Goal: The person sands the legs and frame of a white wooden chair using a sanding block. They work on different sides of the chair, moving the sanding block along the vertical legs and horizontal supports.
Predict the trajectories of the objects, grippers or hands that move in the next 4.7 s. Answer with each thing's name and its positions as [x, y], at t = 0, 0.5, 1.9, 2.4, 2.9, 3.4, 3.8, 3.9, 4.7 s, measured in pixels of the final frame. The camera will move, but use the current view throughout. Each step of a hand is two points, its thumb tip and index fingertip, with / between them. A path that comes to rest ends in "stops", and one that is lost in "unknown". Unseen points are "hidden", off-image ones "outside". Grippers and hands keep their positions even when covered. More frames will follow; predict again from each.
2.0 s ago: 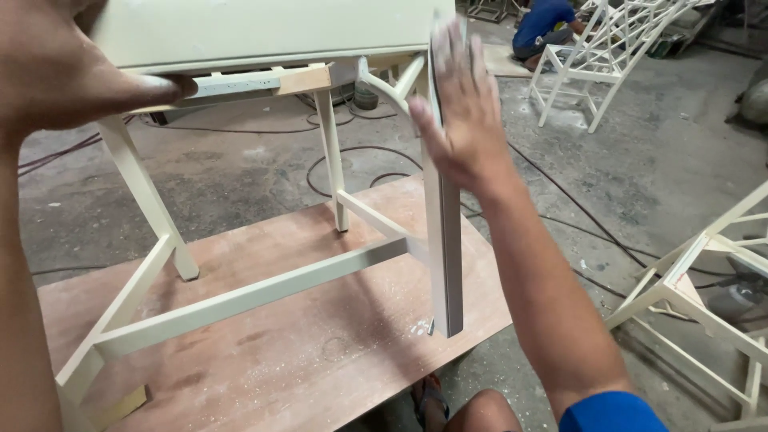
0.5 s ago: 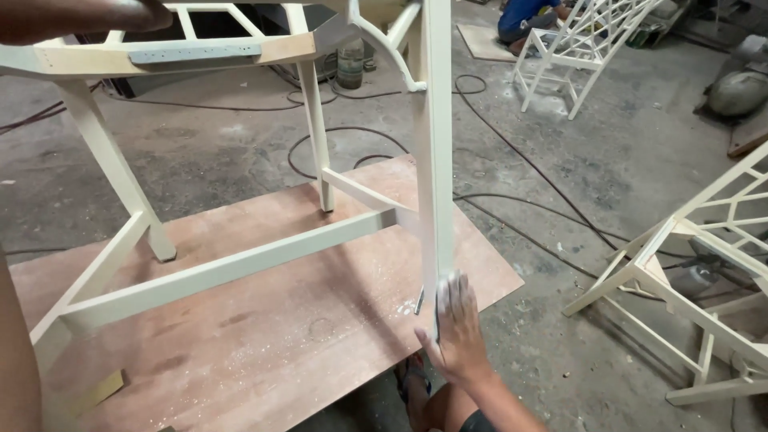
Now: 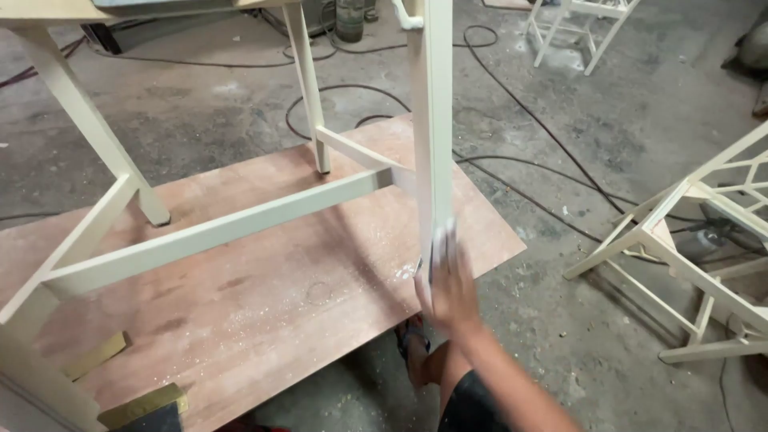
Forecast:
white wooden chair: hidden [241, 135] [252, 266] [245, 258] [260, 215] [222, 210] [190, 237] stops
flat pale sanding block: [433, 258] [391, 402] [415, 397] [485, 328] [462, 237] stops
thin grey sanding stick: [419, 266] hidden hidden hidden hidden hidden [459, 320] [434, 355] [333, 323]
right hand: [415, 275]/[435, 233] [393, 400]/[386, 395] [417, 392]/[418, 383] [492, 326]/[495, 315] [452, 257]/[456, 248] [430, 254]/[428, 250] [461, 324]/[459, 328] [442, 358]/[440, 350] [530, 166]/[550, 165]

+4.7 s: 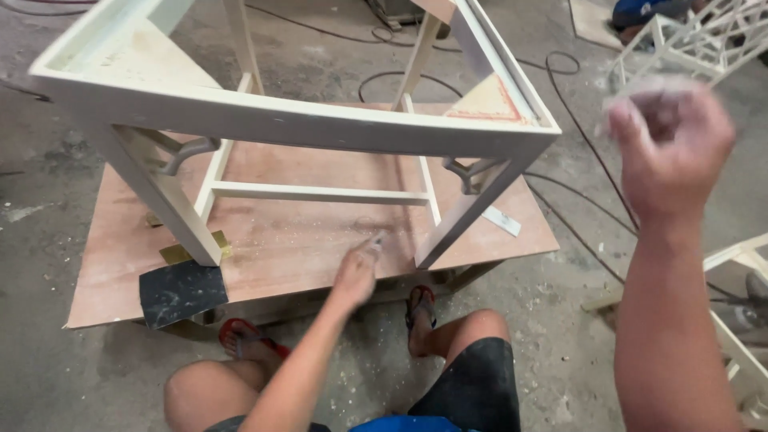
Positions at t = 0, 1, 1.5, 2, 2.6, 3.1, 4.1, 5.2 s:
flat pale sanding block: [502, 221] [510, 250] [403, 239] [448, 180] [459, 191] [459, 204] [446, 184] [461, 193]
thin grey sanding stick: [378, 241] [319, 248] stops
left hand: [374, 252]/[385, 235] [396, 347]/[396, 323] [410, 259]/[422, 211] [455, 199]/[438, 148] [462, 207]/[444, 151] [451, 226]/[443, 159] [445, 205]/[445, 163] [459, 199]/[445, 152]
right hand: [609, 103]/[624, 110] [510, 262]/[515, 256] [549, 131]/[560, 117] [447, 85]/[452, 83] [454, 90]/[457, 85] [454, 91]/[461, 87] [448, 90]/[462, 100] [454, 89]/[477, 107]

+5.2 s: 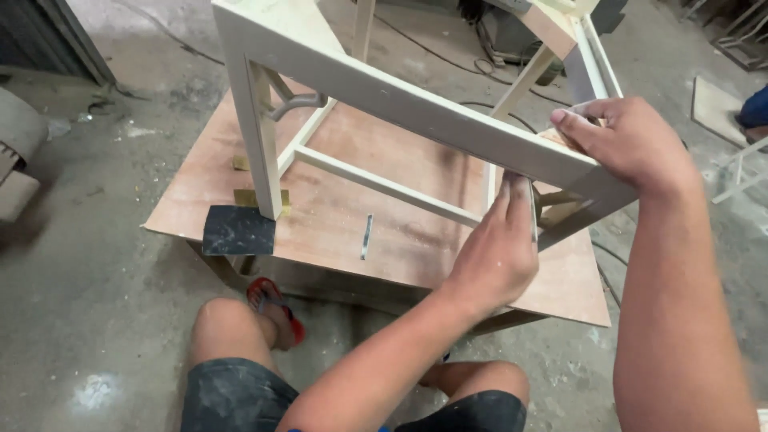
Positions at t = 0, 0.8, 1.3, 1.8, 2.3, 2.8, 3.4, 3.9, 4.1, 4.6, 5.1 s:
white wooden chair: [420, 96] [416, 102] [410, 97] [394, 105] [379, 102] [382, 107] [381, 123] [369, 112] [373, 112] [379, 120] [394, 114]
flat pale sanding block: [532, 210] [534, 213] [528, 210] [525, 223] [516, 203] [519, 197] [488, 214] [514, 202] [517, 197] [489, 223] [489, 235]
left hand: [525, 218]/[526, 168] [552, 220]/[524, 179] [539, 214]/[522, 176] [539, 246]/[512, 193] [529, 213]/[508, 177] [536, 205]/[507, 172] [490, 230]/[492, 193] [525, 213]/[509, 174] [522, 200]/[515, 169] [498, 244]/[482, 199] [474, 236]/[475, 225]
right hand: [555, 110]/[572, 135] [553, 114]/[568, 129] [556, 111]/[569, 135] [559, 106]/[580, 127] [560, 106]/[581, 135] [556, 109]/[579, 140] [592, 107]/[578, 130] [559, 106]/[558, 126] [566, 106]/[577, 114] [575, 107]/[583, 116] [562, 108]/[585, 136]

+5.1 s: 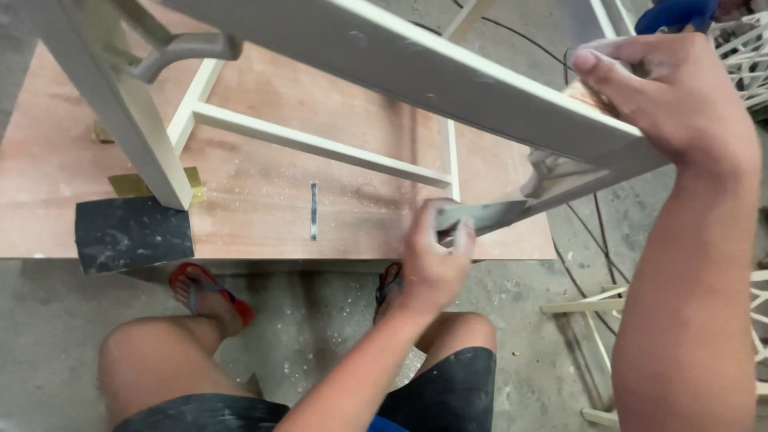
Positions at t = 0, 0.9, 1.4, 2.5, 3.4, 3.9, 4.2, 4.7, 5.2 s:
white wooden chair: [354, 66] [405, 34] [440, 36] [424, 31] [413, 40] [403, 42] [404, 42] [398, 48] [383, 39]
flat pale sanding block: [482, 218] [520, 223] [529, 214] [529, 224] [524, 222] [521, 227] [523, 231] [474, 250] [519, 220]
left hand: [463, 221]/[464, 208] [501, 206]/[523, 198] [506, 207]/[537, 208] [505, 211]/[538, 220] [509, 214]/[534, 214] [503, 219]/[530, 227] [504, 222]/[531, 235] [462, 249]/[488, 241] [504, 212]/[533, 200]
right hand: [579, 53]/[601, 91] [581, 67]/[583, 90] [576, 67]/[603, 115] [575, 67]/[595, 115] [577, 66]/[584, 102] [580, 68]/[582, 97] [579, 71]/[583, 100] [577, 68]/[588, 109] [578, 65]/[580, 94]

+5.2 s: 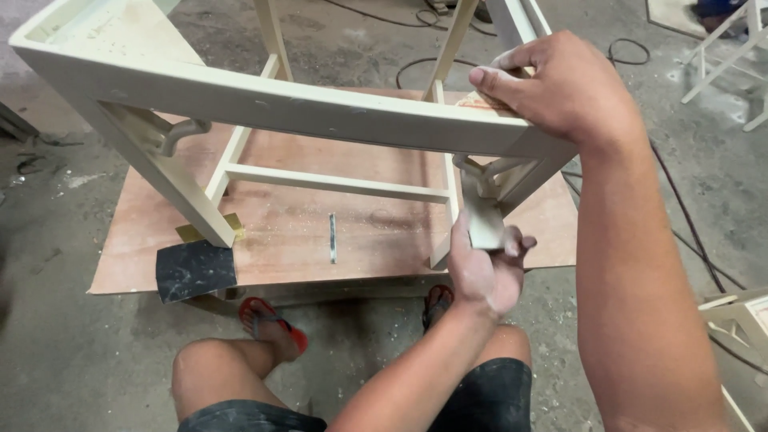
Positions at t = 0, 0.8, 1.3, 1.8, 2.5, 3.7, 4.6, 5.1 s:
white wooden chair: [312, 91] [320, 96] [338, 88] [350, 94] [343, 91] [378, 44] [421, 47] [360, 46]
flat pale sanding block: [482, 216] [425, 230] [457, 222] [329, 250] [286, 235] stops
thin grey sanding stick: [332, 238] [332, 238] [332, 238] [332, 238] [332, 238] [499, 281] [530, 268] [550, 233]
left hand: [464, 211]/[498, 196] [418, 235]/[447, 221] [453, 221]/[465, 195] [320, 256]/[326, 250] [329, 245]/[324, 241] [383, 135]/[341, 79] [447, 148]/[416, 112] [449, 146]/[433, 98]
right hand: [473, 74]/[494, 96] [476, 77]/[497, 89] [478, 68]/[504, 64] [483, 68]/[506, 68] [522, 38]/[543, 19] [531, 292]/[516, 284] [537, 274]/[535, 248] [548, 237]/[543, 223]

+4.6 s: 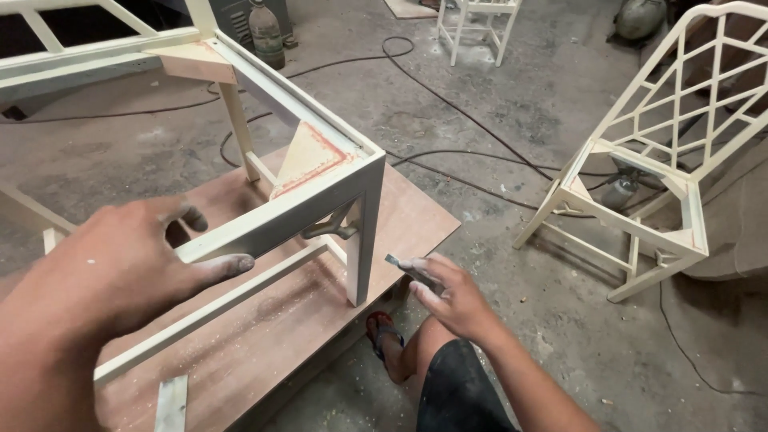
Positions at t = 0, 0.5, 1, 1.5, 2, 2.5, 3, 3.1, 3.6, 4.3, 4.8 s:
white wooden chair: [186, 174] [122, 210] [111, 202] stops
thin grey sanding stick: [414, 272] [399, 245] [389, 238] [393, 244] [372, 238] [369, 236] [382, 241] [377, 239] [365, 230] [367, 227] [370, 235]
left hand: [253, 263]/[210, 240] [247, 269]/[213, 227] [249, 268]/[212, 245] [251, 263]/[209, 226] [250, 265]/[216, 248] [251, 266]/[210, 198] [254, 265]/[206, 186] [252, 265]/[207, 183] [253, 262]/[203, 180] [247, 263]/[221, 237] [244, 266]/[211, 241]
right hand: [413, 285]/[400, 265] [397, 259]/[389, 247] [385, 251]/[370, 221] [390, 261]/[380, 240] [368, 247]/[353, 225] [369, 248]/[355, 230] [383, 254]/[361, 231] [379, 249]/[360, 226] [364, 242]/[353, 226] [383, 243]/[358, 223] [365, 242]/[352, 228]

